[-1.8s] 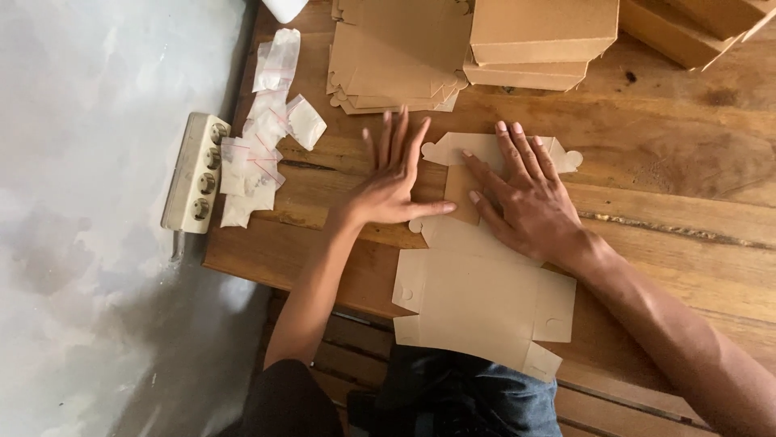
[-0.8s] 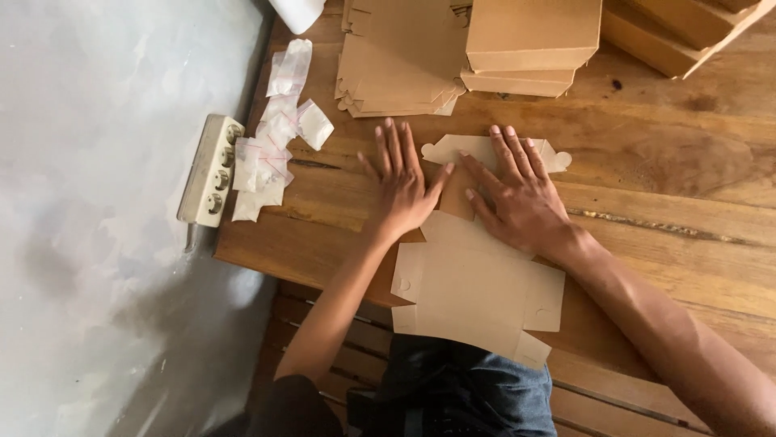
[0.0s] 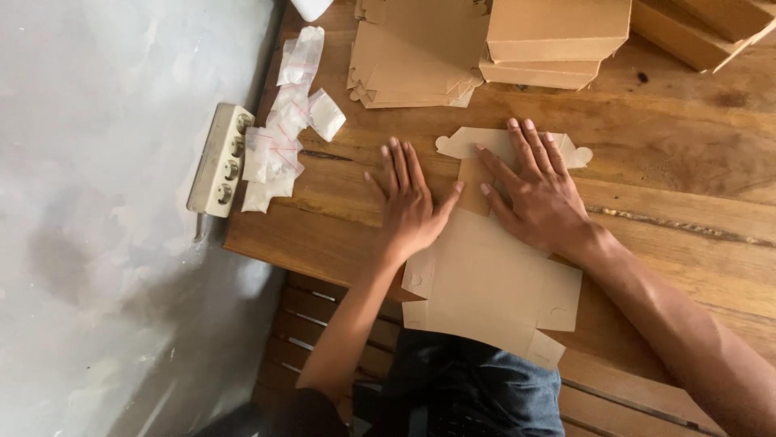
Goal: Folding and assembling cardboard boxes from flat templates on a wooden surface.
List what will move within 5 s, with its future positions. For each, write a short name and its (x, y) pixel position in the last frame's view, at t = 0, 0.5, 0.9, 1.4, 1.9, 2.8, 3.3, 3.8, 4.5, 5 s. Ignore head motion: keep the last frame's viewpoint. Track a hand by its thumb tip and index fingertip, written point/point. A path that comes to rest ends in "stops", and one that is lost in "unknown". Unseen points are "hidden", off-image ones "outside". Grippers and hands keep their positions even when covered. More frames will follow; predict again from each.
left hand: (462, 186)/(408, 146) (462, 164)/(409, 125) (458, 194)/(404, 155) (468, 157)/(410, 118) (462, 195)/(409, 156) (469, 162)/(412, 122) (459, 198)/(408, 159) (466, 177)/(407, 140) (459, 200)/(404, 164) (466, 183)/(405, 145)

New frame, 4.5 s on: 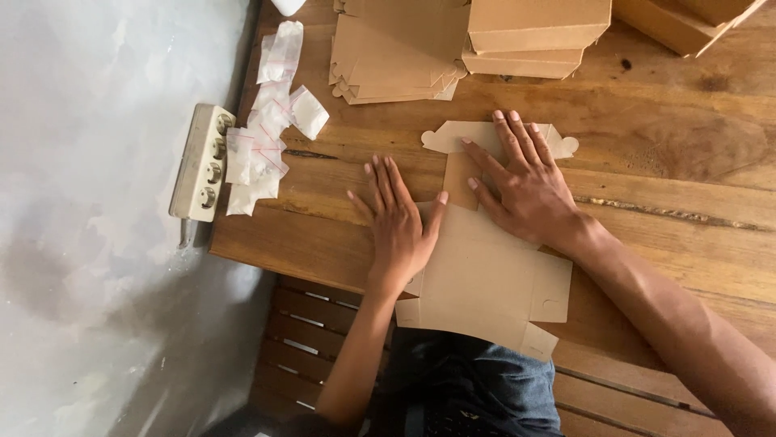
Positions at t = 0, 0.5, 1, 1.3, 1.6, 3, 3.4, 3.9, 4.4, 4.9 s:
left hand: (447, 194)/(390, 159) (453, 176)/(390, 140) (454, 164)/(398, 125) (450, 186)/(396, 148) (448, 199)/(393, 164) (448, 195)/(396, 160) (450, 165)/(393, 131) (448, 181)/(395, 145) (471, 226)/(418, 156) (439, 186)/(441, 179)
right hand: (469, 183)/(464, 145) (470, 183)/(465, 145) (468, 184)/(465, 146) (471, 183)/(466, 145) (470, 184)/(465, 143) (470, 185)/(465, 145) (470, 183)/(467, 144) (470, 183)/(465, 145) (470, 182)/(475, 146) (534, 133)/(521, 117)

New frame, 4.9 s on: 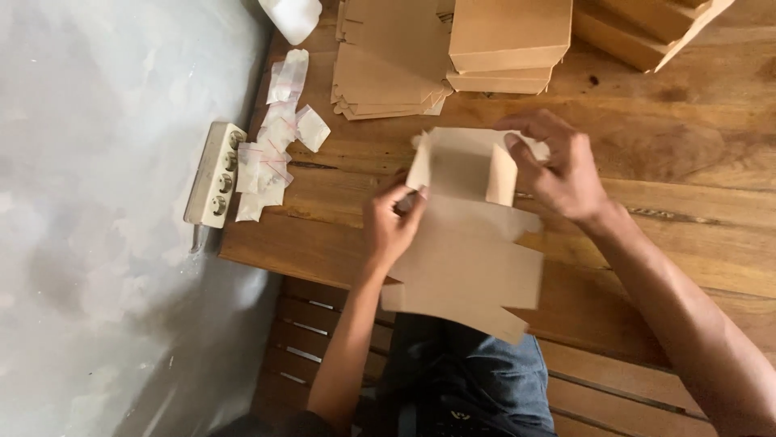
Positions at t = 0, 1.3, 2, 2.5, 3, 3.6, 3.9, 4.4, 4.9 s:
flat die-cut cardboard box template: (467, 228) (459, 225) (483, 210) (485, 200) stops
left hand: (427, 190)/(430, 184) (464, 279)/(471, 271) (421, 228)/(437, 219) (489, 283)/(510, 259) (505, 294)/(511, 246) stops
right hand: (506, 138)/(494, 125) (518, 164)/(515, 157) (543, 284)/(548, 274) (512, 282)/(511, 269) (523, 268)/(560, 231) (525, 229)/(579, 191) (516, 264)/(569, 226) (517, 255)/(570, 214) (519, 245)/(575, 203)

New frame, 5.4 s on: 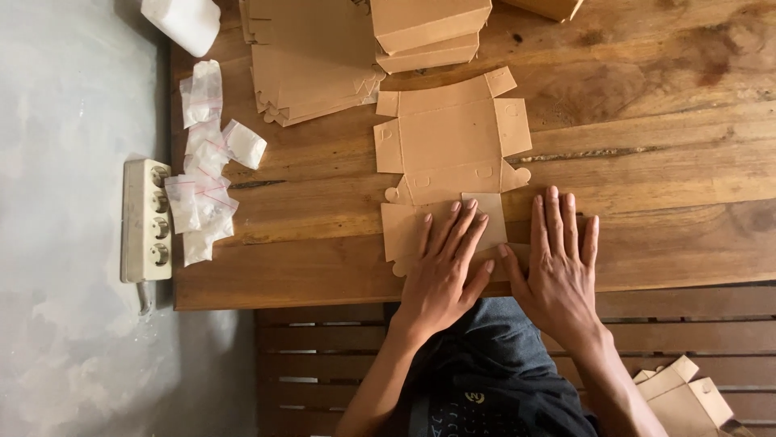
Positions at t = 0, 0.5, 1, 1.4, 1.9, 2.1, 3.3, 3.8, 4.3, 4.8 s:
left hand: (492, 265)/(486, 217) (495, 264)/(487, 218) (494, 264)/(486, 217) (495, 265)/(487, 217) (421, 250)/(375, 211) (429, 263)/(392, 219) (421, 226)/(364, 198) (423, 243)/(364, 214) (419, 204)/(360, 179) (425, 243)/(365, 213)
right hand: (499, 252)/(537, 200) (494, 188)/(536, 134) (498, 230)/(539, 178) (501, 246)/(543, 195) (475, 240)/(468, 183) (455, 233)/(464, 184) (441, 254)/(428, 221) stops

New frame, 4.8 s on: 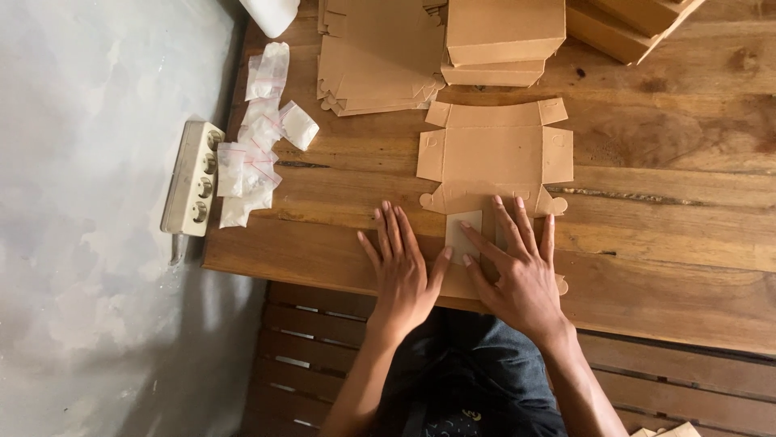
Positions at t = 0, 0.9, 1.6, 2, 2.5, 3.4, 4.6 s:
flat die-cut cardboard box template: (495, 200) (494, 199) (495, 202) (494, 209) (493, 223) (435, 218) (438, 203)
left hand: (452, 249)/(400, 210) (458, 207)/(403, 170) (460, 234)/(412, 186) (444, 239)/(456, 222) (443, 232)/(438, 228) (449, 170)/(458, 132) (493, 278)/(502, 162)
right hand: (467, 261)/(460, 229) (467, 260)/(460, 225) (472, 256)/(476, 236) (568, 266)/(549, 234) (584, 261)/(555, 250) (516, 287)/(518, 324) (503, 240)/(501, 211)

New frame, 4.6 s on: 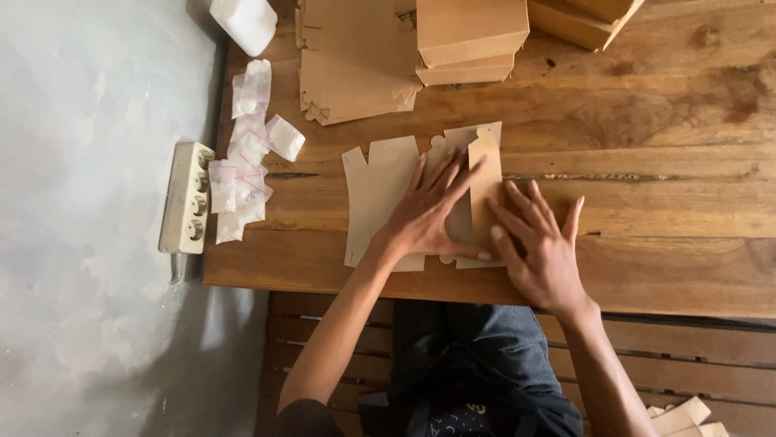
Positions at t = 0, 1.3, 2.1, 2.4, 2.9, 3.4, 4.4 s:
left hand: (487, 269)/(484, 155) (489, 219)/(487, 161) (485, 219)/(483, 163) (484, 218)/(483, 162) (485, 222)/(483, 167) (486, 221)/(485, 166) (485, 215)/(485, 165)
right hand: (492, 231)/(488, 203) (491, 149)/(518, 106) (497, 216)/(516, 173) (494, 153)/(514, 111) (501, 215)/(512, 172) (495, 198)/(518, 154) (503, 224)/(529, 176)

